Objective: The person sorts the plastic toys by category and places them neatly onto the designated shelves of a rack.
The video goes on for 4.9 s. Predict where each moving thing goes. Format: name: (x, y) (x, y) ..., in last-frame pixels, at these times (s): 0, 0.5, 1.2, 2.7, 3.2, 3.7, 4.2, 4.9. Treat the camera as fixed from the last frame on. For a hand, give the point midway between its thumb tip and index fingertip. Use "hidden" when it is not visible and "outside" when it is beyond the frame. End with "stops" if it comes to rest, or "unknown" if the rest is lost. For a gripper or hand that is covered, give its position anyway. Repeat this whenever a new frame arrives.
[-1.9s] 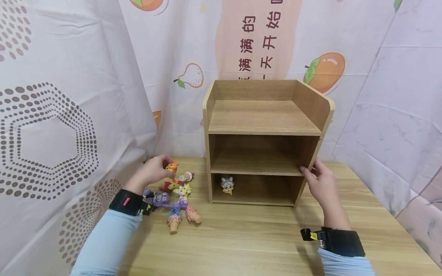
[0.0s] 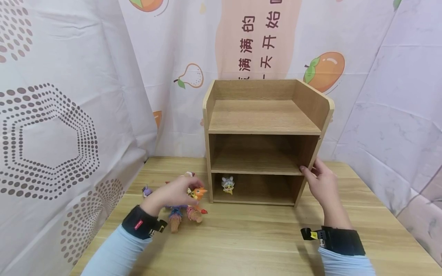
orange-hooded Pikachu figurine: (198, 194) (208, 199) (224, 202) (249, 195) (252, 193) (253, 188) (256, 186) (257, 187)
left hand: (204, 198) (216, 202) (231, 205) (257, 199) (259, 195) (260, 190) stops

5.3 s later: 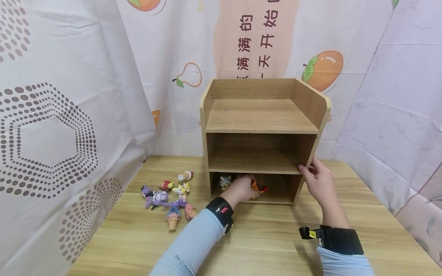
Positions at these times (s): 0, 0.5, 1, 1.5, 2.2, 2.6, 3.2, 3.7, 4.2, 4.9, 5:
orange-hooded Pikachu figurine: (255, 186) (254, 189) (254, 189) (250, 184) (247, 184) stops
left hand: (262, 189) (261, 190) (259, 188) (255, 183) (252, 185) (253, 186) (252, 187) (253, 185) (252, 184) (250, 186) (249, 187)

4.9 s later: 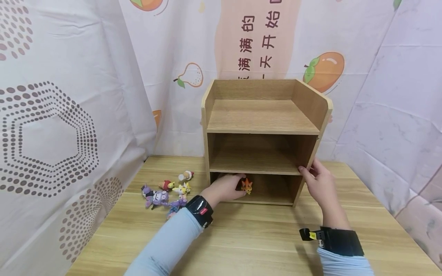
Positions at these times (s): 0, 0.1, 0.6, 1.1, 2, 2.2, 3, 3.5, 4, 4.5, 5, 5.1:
left hand: (250, 186) (249, 188) (248, 195) (241, 200) (206, 178) (198, 174) (179, 172) (174, 177) (166, 177) (157, 179) stops

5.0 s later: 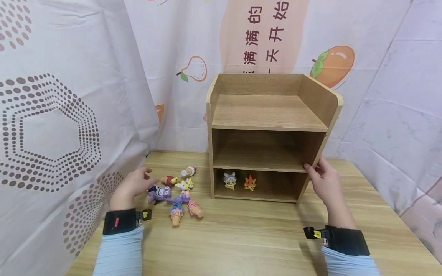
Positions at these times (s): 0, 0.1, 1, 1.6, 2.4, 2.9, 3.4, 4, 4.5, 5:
white-hooded yellow Pikachu figurine: (186, 185) (186, 185) (186, 185) (186, 185) (190, 183) (190, 182) (189, 179) stops
left hand: (157, 176) (160, 176) (185, 181) (187, 189) (190, 189) (191, 189) (190, 184) (187, 179) (190, 181) (193, 179)

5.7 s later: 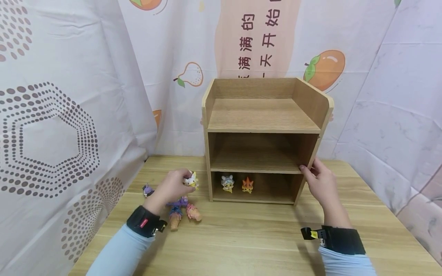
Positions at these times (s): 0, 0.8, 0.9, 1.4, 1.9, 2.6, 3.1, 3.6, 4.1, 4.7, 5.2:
white-hooded yellow Pikachu figurine: (191, 181) (209, 192) (212, 194) (228, 199) (243, 198) (257, 196) (265, 194) (269, 191) (271, 189) (273, 185) (275, 185)
left hand: (197, 184) (213, 196) (216, 198) (234, 203) (247, 203) (261, 200) (270, 197) (274, 194) (275, 192) stops

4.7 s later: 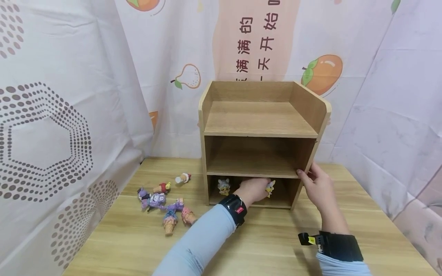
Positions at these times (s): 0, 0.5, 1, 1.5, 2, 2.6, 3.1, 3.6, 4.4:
left hand: (273, 193) (274, 193) (277, 188) (278, 185) (278, 185) (279, 188) stops

